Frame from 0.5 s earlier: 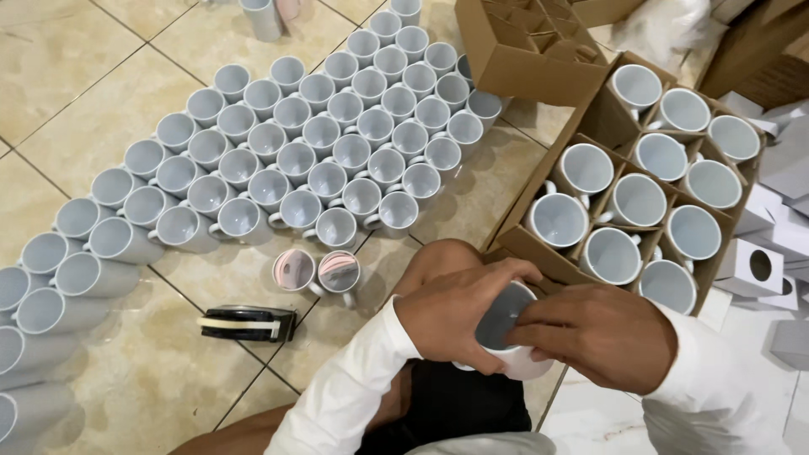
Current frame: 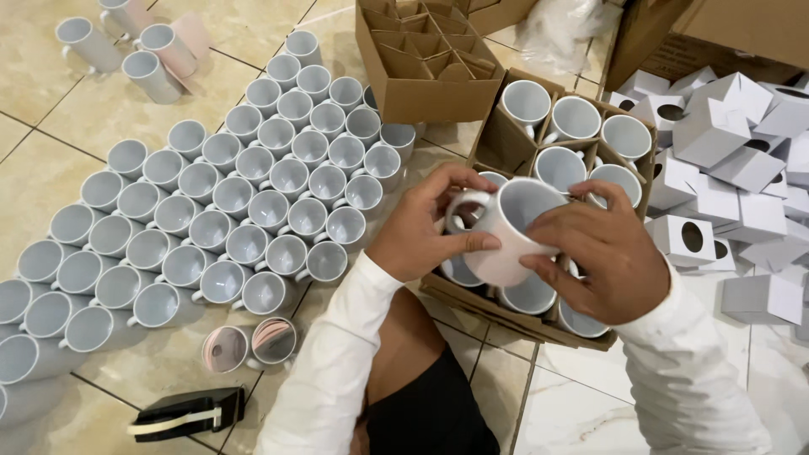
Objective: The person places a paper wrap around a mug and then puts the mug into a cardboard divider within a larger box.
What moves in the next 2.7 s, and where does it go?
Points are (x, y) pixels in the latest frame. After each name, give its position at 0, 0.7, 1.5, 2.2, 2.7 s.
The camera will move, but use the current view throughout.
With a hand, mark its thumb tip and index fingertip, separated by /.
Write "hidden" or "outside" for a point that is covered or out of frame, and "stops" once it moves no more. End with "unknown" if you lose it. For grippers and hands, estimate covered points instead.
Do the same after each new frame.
white mug with pink paper wrap: (513, 233) (529, 130) (536, 106) (525, 129) (519, 132)
left hand: (497, 244)/(484, 189) (496, 183)/(492, 162) (468, 190)/(486, 165) (481, 196)/(498, 173) (479, 195)/(491, 170)
right hand: (524, 258)/(533, 244) (527, 134)/(532, 122) (543, 98)/(550, 89) (539, 119)/(547, 112) (518, 122)/(527, 110)

